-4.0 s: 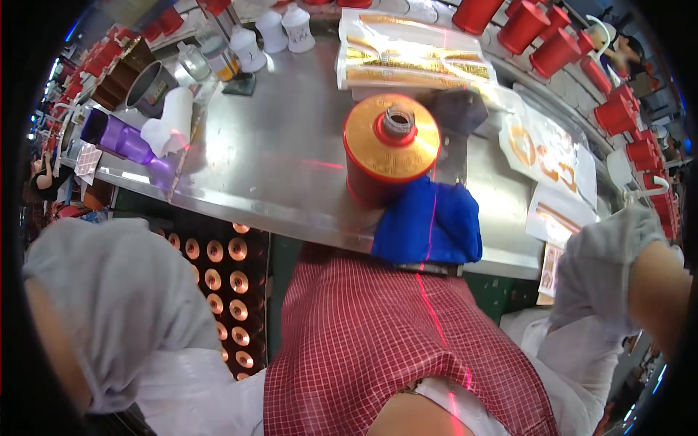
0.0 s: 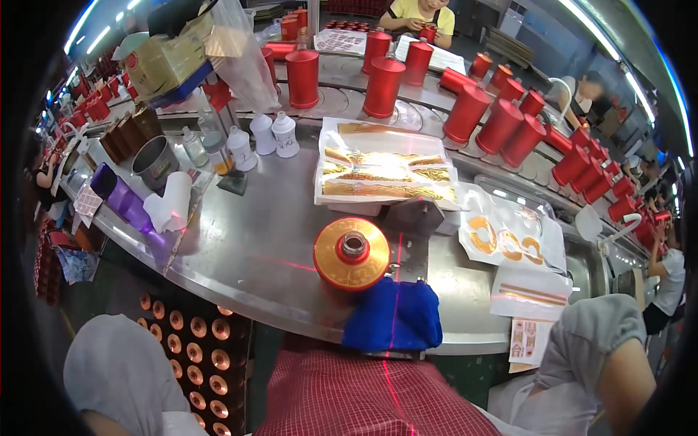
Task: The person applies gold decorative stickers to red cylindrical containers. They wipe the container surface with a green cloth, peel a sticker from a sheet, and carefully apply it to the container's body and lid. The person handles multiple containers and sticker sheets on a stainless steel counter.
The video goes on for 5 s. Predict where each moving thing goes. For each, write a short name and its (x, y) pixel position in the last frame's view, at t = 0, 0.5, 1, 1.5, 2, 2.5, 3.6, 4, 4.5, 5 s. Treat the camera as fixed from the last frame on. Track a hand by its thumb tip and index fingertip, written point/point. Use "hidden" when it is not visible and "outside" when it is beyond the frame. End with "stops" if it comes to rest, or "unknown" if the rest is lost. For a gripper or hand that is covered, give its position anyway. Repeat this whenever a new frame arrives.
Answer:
red bottle with gold top: (351, 259) (351, 259) (351, 259) (360, 257) (359, 255) (358, 257) (356, 254) (357, 256) (410, 285) (412, 272)
green scraper pad: hidden hidden (609, 357) (363, 204) (369, 180) (394, 228) (398, 292) hidden hidden hidden

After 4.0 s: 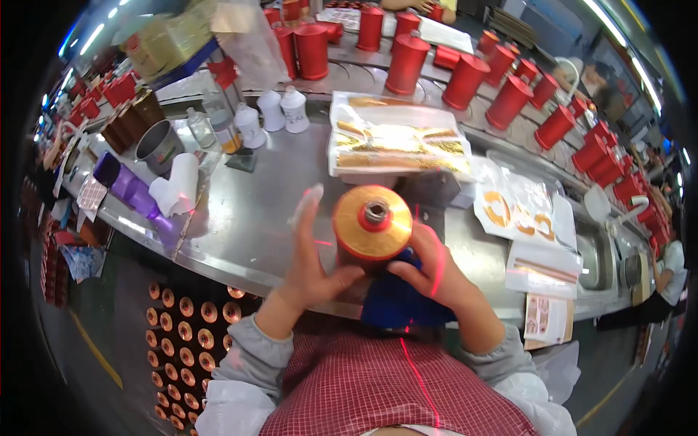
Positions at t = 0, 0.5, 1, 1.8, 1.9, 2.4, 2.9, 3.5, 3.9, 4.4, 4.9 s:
red bottle with gold top: (371, 229) (427, 257) (430, 243) (400, 250) (402, 252) (425, 246) (446, 241) (437, 238) (430, 240) (427, 240) (427, 233)
gold Chinese-character sticker: hidden hidden (551, 191) (523, 188) (522, 189) (537, 178) (472, 212) (486, 238) (474, 240) (435, 232) (435, 228)
left hand: (365, 271)/(322, 203) (439, 220)/(428, 215) (423, 214)/(416, 200) (385, 217)/(386, 206) (388, 219)/(387, 207) (428, 223)/(401, 194) (461, 219)/(464, 196) (430, 297)/(414, 212) (416, 304)/(412, 234) (432, 223)/(399, 185) (429, 218)/(398, 186)
right hand: (394, 263)/(395, 212) (450, 257)/(445, 226) (519, 255)/(513, 238) (535, 194)/(538, 190) (533, 195)/(537, 192) (544, 181)/(547, 178) (489, 214)/(496, 202) (499, 237)/(508, 229) (484, 240)/(492, 231) (441, 212)/(451, 203) (446, 215)/(453, 193)

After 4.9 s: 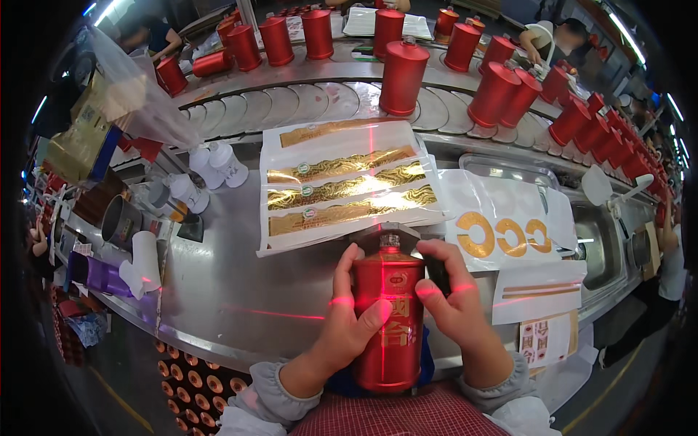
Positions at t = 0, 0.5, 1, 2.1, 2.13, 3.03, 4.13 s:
red bottle with gold top: (388, 316) (386, 326) (378, 348) (355, 332) (356, 331) (352, 310) (351, 311)
gold Chinese-character sticker: (397, 311) (395, 318) (388, 359) (361, 331) (361, 328) (360, 297) (358, 294)
left hand: (387, 302)/(355, 248) (373, 303)/(368, 260) unknown
right hand: (413, 285)/(422, 250) (408, 314)/(420, 257) (395, 364)/(418, 283) (373, 327)/(391, 263) (373, 324)/(391, 261) (364, 282)/(379, 240) (368, 272)/(375, 238)

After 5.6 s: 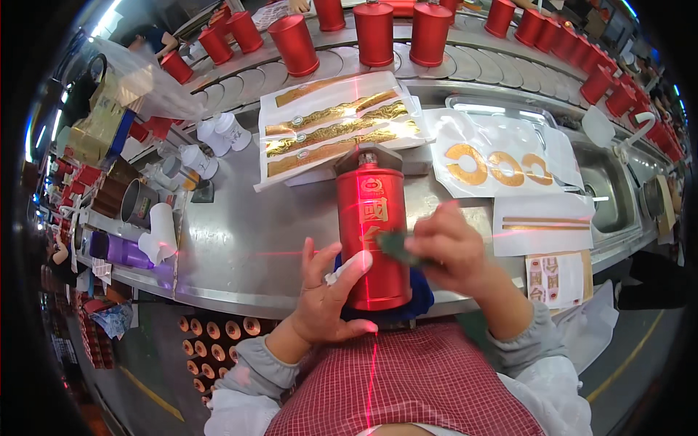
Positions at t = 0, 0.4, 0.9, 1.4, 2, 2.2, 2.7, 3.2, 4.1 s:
red bottle with gold top: (373, 234) (374, 234) (378, 240) (361, 231) (351, 230) (351, 231) (363, 238) (388, 246) (394, 244)
green scraper pad: (397, 246) (434, 193) (402, 236) hidden hidden hidden hidden hidden hidden
gold Chinese-character sticker: (373, 214) (375, 216) (380, 219) (358, 210) (345, 206) (346, 207) (359, 218) (394, 230) (401, 237)
left hand: (377, 322)/(361, 262) (375, 319)/(356, 261) (365, 221)/(373, 173) (363, 297)/(365, 242) (367, 299)/(345, 242) (367, 298)/(343, 243) (378, 304)/(344, 246) (387, 306)/(374, 263) (385, 312)/(379, 275)
right hand: (414, 254)/(415, 239) (425, 209)/(431, 201) (405, 234)/(409, 217) (551, 243)/(545, 224) (544, 235)/(539, 222) (542, 243)/(536, 232) (477, 143)/(466, 131) (391, 97)/(416, 95) (375, 65)/(381, 65)

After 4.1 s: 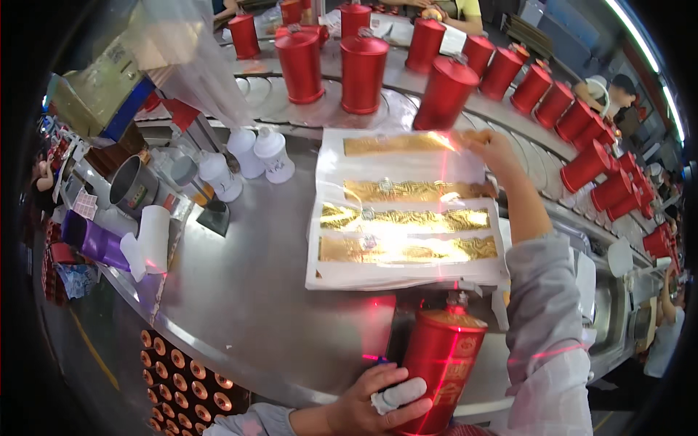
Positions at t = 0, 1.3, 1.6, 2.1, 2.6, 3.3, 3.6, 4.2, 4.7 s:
red bottle with gold top: (438, 368) (421, 356) stops
gold Chinese-character sticker: (456, 373) (437, 353) stops
gold band sticker: (401, 143) (457, 131) (486, 128) (273, 228) (208, 265) (243, 303) (254, 297) (282, 285) (276, 275)
gold band sticker: (418, 191) (418, 191) (418, 191) (403, 191) stops
white backing sheet of gold bands: (404, 209) (404, 209) (404, 209) (404, 209) (404, 209) (383, 205) (364, 193) (358, 187) (352, 181)
left hand: (413, 432)/(425, 407) (368, 161)/(373, 142) (454, 132)/(459, 116) (205, 41)/(247, 26) (197, 248)/(208, 247) (218, 282)/(223, 285) (227, 275)/(239, 257) (300, 257)/(316, 254) (299, 254)/(316, 250)
right hand: (467, 141)/(469, 143) (488, 151)/(489, 151) (483, 144)/(482, 143) (479, 182)/(485, 185) (497, 178)/(493, 166) (468, 264)/(452, 251) (417, 242)/(403, 225) (345, 260)/(337, 247) (313, 226)/(315, 221)

